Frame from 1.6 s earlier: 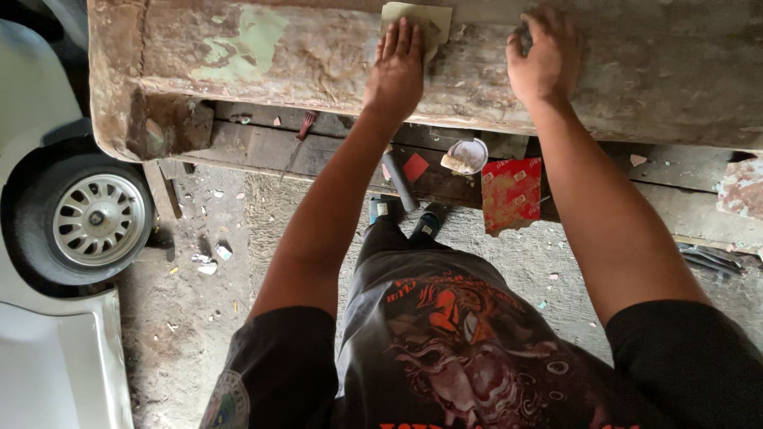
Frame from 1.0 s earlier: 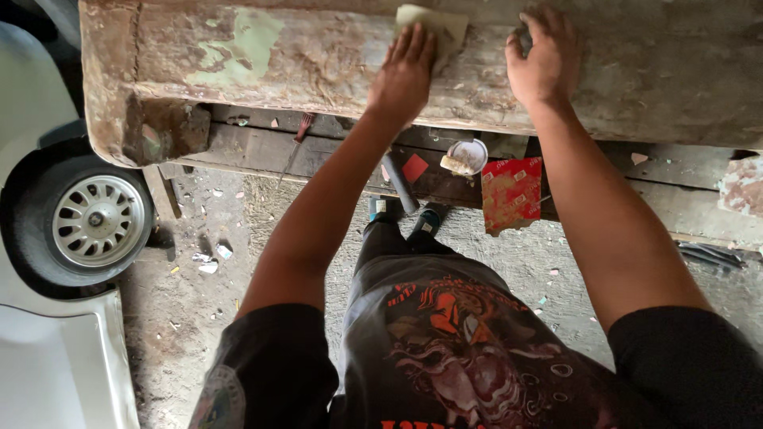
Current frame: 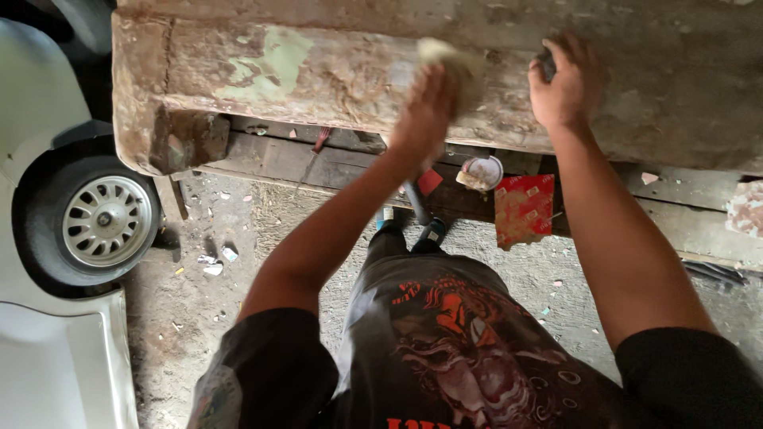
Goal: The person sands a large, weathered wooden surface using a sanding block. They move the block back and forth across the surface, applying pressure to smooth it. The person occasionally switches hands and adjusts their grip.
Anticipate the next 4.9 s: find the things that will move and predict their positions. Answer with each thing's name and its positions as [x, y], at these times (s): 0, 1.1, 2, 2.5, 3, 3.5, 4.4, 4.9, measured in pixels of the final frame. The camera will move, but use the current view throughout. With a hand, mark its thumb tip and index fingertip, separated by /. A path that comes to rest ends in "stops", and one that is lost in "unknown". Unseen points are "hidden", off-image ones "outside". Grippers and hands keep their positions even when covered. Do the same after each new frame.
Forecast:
pale folded sandpaper sheet: [449, 69] [398, 53] [393, 62] [414, 91] [381, 97] [353, 77] [310, 73] [273, 52]
left hand: [434, 102]/[446, 64] [401, 100]/[406, 64] [384, 96]/[390, 62] [389, 117]/[399, 85] [365, 124]/[372, 86] [340, 113]/[342, 78] [315, 114]/[313, 78] [285, 86]/[272, 53]
right hand: [535, 66]/[545, 42] [537, 75]/[549, 55] [517, 71]/[542, 46] [517, 73]/[542, 49] [498, 77]/[525, 48] [440, 86]/[461, 54] stops

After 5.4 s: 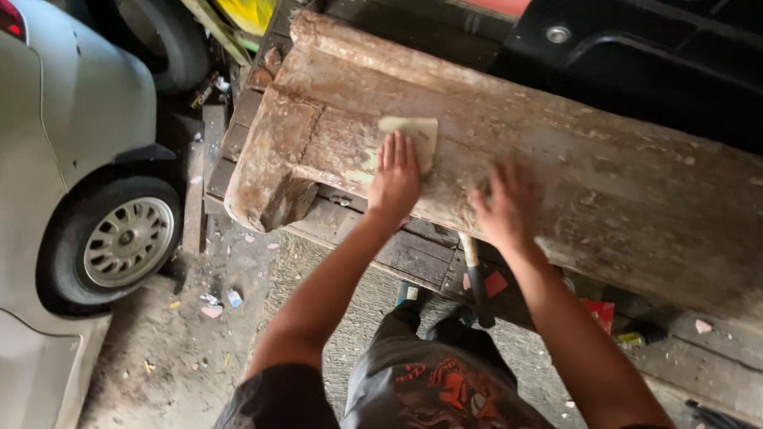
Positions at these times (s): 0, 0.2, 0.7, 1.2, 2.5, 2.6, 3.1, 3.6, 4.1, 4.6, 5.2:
pale folded sandpaper sheet: [408, 142] [410, 173] [394, 171] [411, 145] [481, 196] [458, 170] [497, 182] [491, 188] [491, 181] [501, 176] [499, 195]
left hand: [410, 172]/[404, 141] [405, 197]/[405, 165] [381, 194]/[379, 161] [394, 159]/[398, 128] [460, 217]/[488, 190] [448, 209]/[467, 177] [481, 215]/[496, 185] [488, 217]/[498, 187] [492, 211]/[493, 181] [508, 224]/[510, 180] [489, 222]/[504, 193]
right hand: [476, 191]/[494, 163] [445, 176]/[455, 145] [442, 165]/[451, 135] [443, 158]/[453, 126] [587, 191]/[609, 177] [586, 193]/[609, 179] [582, 195]/[604, 181] [573, 206]/[593, 191] [583, 212]/[595, 196] [587, 211]/[596, 196] [573, 208]/[589, 192]

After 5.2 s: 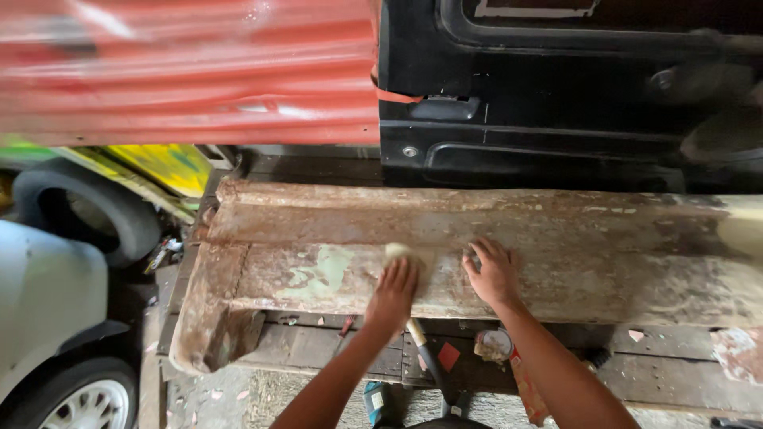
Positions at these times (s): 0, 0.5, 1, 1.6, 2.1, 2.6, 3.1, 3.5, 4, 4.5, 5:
pale folded sandpaper sheet: [409, 263] [418, 267] [427, 280] [443, 278] [452, 282] [488, 260] [495, 242] [486, 238] [477, 253] [465, 270] [465, 270]
left hand: [409, 287]/[412, 261] [406, 296]/[421, 268] [423, 305]/[434, 278] [447, 287]/[444, 275] [370, 263]/[353, 239] stops
right hand: [466, 258]/[474, 241] [463, 262]/[476, 248] [464, 257]/[475, 241] [458, 287]/[449, 259] [478, 284]/[457, 269] [476, 274]/[469, 265] [486, 270]/[488, 246] [476, 266]/[479, 249] [469, 270]/[467, 247] [471, 283]/[462, 255] [470, 288]/[464, 262]

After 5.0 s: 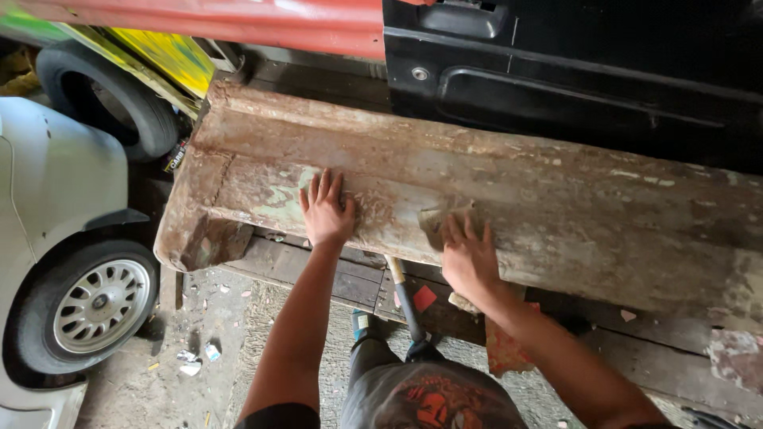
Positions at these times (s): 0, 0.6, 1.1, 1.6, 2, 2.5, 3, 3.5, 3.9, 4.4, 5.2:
pale folded sandpaper sheet: [448, 225] [457, 191] [453, 201] [455, 205] [438, 212] [414, 223] [481, 195] [452, 203] [413, 218] [401, 218] [364, 216]
left hand: [347, 200]/[338, 175] [348, 196]/[337, 172] [349, 197]/[337, 170] [345, 192]/[335, 167] [345, 192]/[333, 165] [344, 193]/[338, 169] [348, 191]/[340, 165] [346, 186]/[334, 161] [350, 186]/[340, 161] [303, 191]/[291, 159] [297, 185]/[286, 155]
right hand: [449, 244]/[448, 217] [447, 224]/[454, 196] [449, 232]/[452, 202] [459, 223]/[459, 203] [449, 225]/[446, 215] [430, 234]/[423, 219] [495, 213]/[499, 219] [455, 229]/[449, 198] [426, 239]/[421, 215] [408, 239]/[402, 216] [367, 236]/[368, 205]

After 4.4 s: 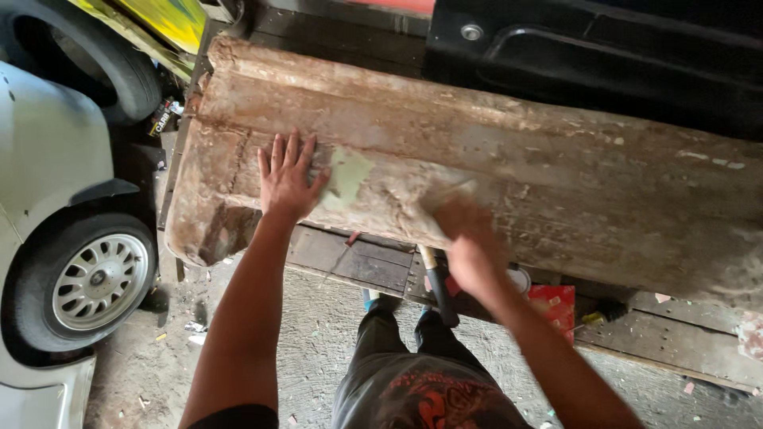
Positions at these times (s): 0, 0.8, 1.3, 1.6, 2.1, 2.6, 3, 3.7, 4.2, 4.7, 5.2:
pale folded sandpaper sheet: [448, 204] [404, 202] [432, 179] [414, 206] [410, 200] [389, 189] [397, 195] [420, 173] [417, 193] [396, 205] [408, 211]
right hand: [456, 228]/[450, 202] [408, 225]/[410, 189] [419, 209]/[425, 178] [414, 228]/[419, 192] [406, 227]/[410, 190] [389, 224]/[384, 189] [393, 225]/[396, 187] [403, 197]/[408, 166] [403, 220]/[413, 184] [393, 227]/[390, 197] [405, 231]/[407, 201]

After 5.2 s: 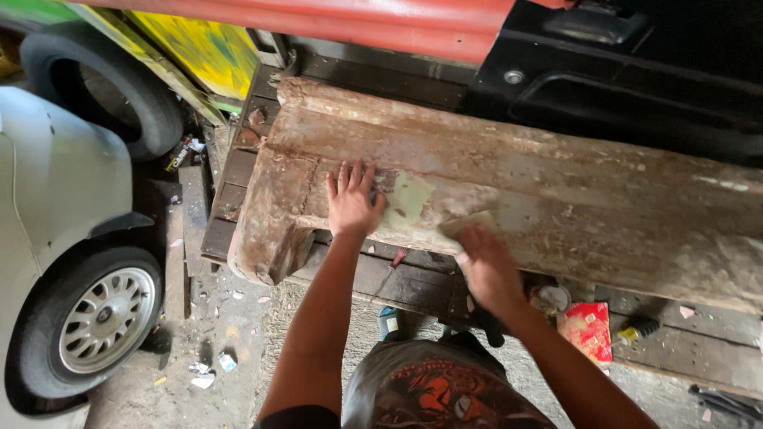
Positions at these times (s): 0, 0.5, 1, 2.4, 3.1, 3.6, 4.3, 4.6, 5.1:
pale folded sandpaper sheet: [469, 230] [515, 212] [589, 226] [574, 207] [585, 235] [594, 198] [562, 233] [553, 225] [564, 251]
left hand: [381, 192]/[371, 160] [382, 191]/[373, 163] [380, 189]/[373, 161] [487, 208]/[478, 177] stops
right hand: [467, 248]/[467, 221] [497, 239]/[502, 215] [556, 237]/[570, 219] [560, 244]/[569, 214] [583, 256]/[587, 228] [577, 227]/[583, 203] [562, 258]/[557, 227] [560, 251]/[559, 220] [581, 273]/[571, 238]

